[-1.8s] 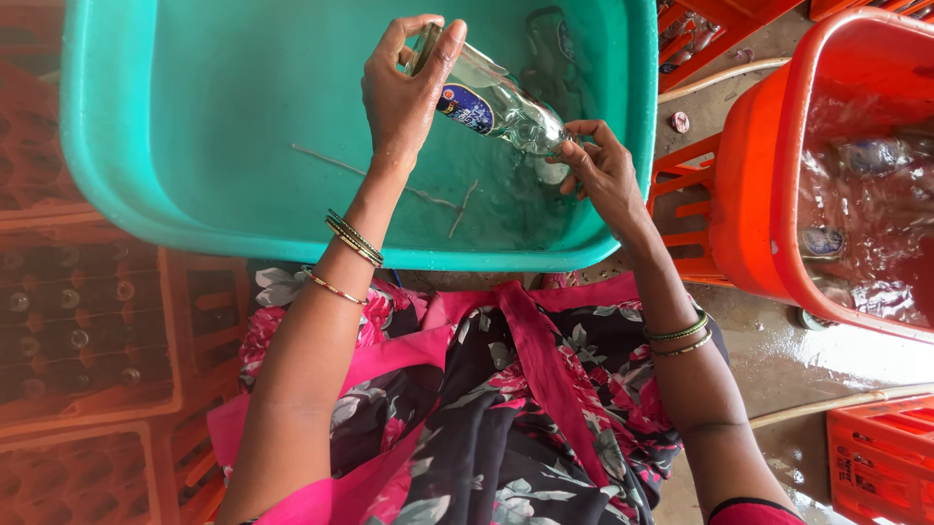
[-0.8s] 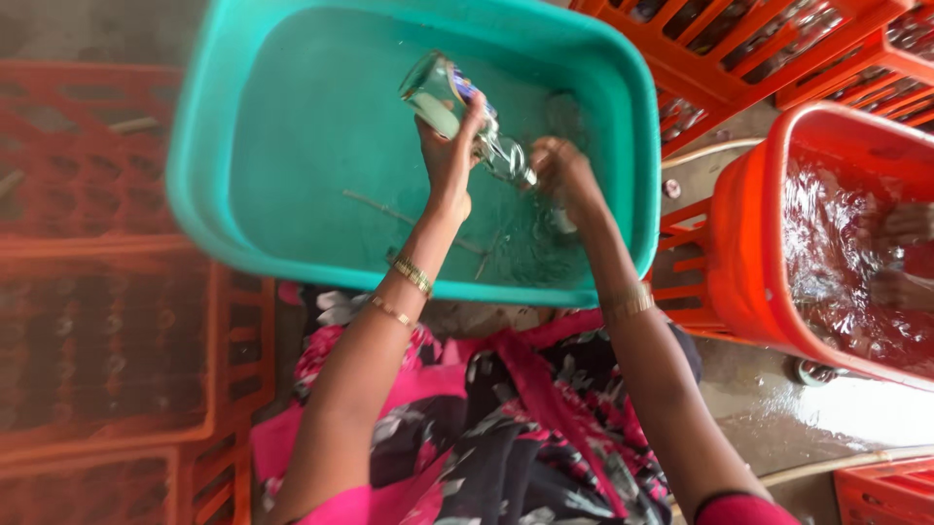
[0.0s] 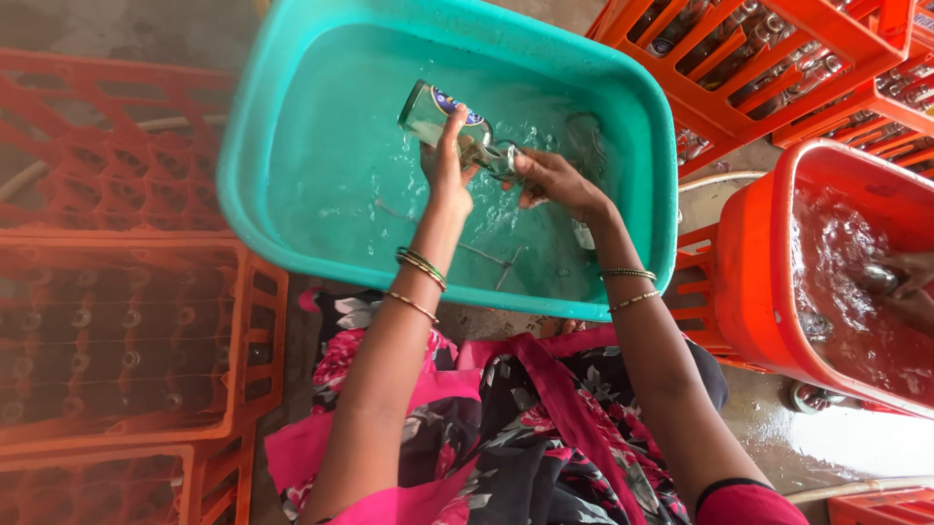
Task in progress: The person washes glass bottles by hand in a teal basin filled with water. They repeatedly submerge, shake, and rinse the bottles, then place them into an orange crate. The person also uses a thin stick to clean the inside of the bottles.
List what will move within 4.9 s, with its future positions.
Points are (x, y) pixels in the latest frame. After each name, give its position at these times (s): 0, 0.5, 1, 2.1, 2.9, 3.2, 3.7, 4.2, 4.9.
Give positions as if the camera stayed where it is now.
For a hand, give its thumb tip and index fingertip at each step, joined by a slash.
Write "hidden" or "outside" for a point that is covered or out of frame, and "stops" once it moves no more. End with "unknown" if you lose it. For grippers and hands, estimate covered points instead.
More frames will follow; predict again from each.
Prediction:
clear glass bottle with blue label: (464, 136) (443, 168) (438, 172) (470, 165) (529, 182) (518, 184) (514, 176) (532, 159) (533, 168)
left hand: (461, 108)/(445, 115) (405, 101)/(378, 101) (395, 99)/(390, 95) (411, 91)/(408, 89) (501, 129)/(499, 159) (481, 129)/(473, 159) (477, 134)/(470, 159) (488, 115)/(467, 103) (482, 123)/(474, 118)
right hand: (520, 158)/(508, 159) (465, 197)/(476, 161) (464, 202)/(485, 171) (515, 175)/(527, 152) (623, 169)/(615, 180) (601, 184)/(597, 191) (594, 194)/(590, 195) (587, 205)/(609, 178) (592, 216)/(608, 175)

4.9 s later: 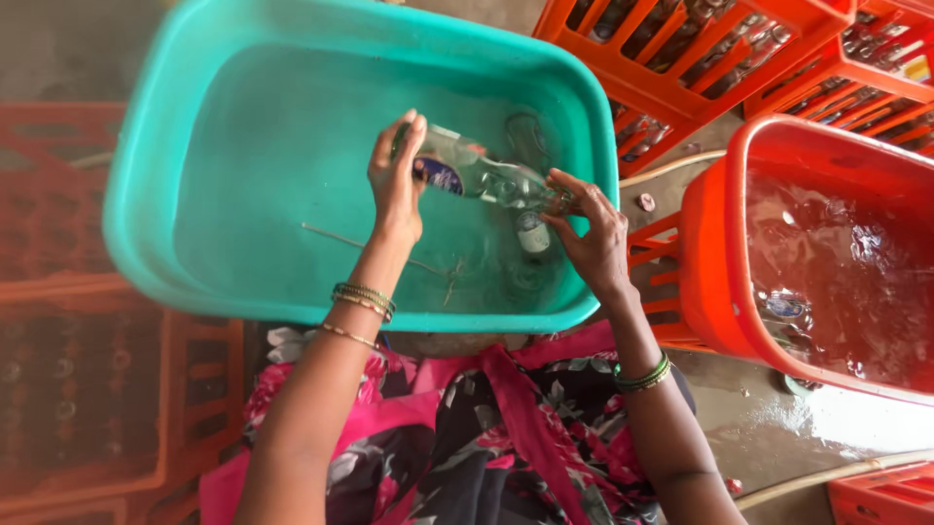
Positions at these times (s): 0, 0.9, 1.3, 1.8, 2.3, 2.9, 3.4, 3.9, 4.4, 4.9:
clear glass bottle with blue label: (479, 172) (474, 168) (467, 173) (440, 168) (442, 140) (409, 159) (456, 156) (447, 181) (438, 197) (419, 194)
left hand: (421, 130)/(416, 124) (444, 135)/(429, 102) (448, 141)/(428, 105) (428, 157)/(452, 123) (452, 163)/(465, 124) (440, 154)/(414, 148) (478, 193)/(449, 164) (444, 204)/(435, 169) (407, 169)/(400, 128) (403, 232)/(384, 188)
right hand: (545, 216)/(555, 173) (532, 225)/(537, 179) (525, 226)/(528, 181) (470, 249)/(467, 214) (491, 188)/(478, 194) (519, 144)/(503, 144) (474, 144)/(484, 103) (518, 127)/(492, 124) (442, 230)/(453, 181) (462, 204)/(451, 182)

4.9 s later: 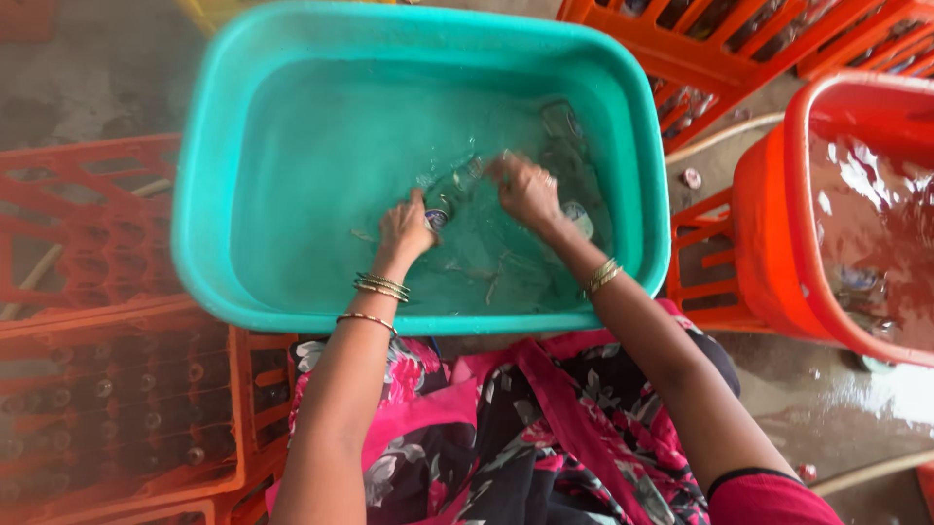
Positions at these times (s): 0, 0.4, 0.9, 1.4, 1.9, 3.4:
left hand: (439, 231)/(418, 189) (419, 223)/(415, 178) (409, 230)/(395, 197) (409, 230)/(392, 198) (406, 227)/(391, 200) (439, 194)/(410, 165)
right hand: (496, 199)/(484, 177) (494, 205)/(492, 177) (493, 207)/(495, 172) (490, 209)/(495, 172) (487, 214)/(487, 180) (500, 171)/(503, 142)

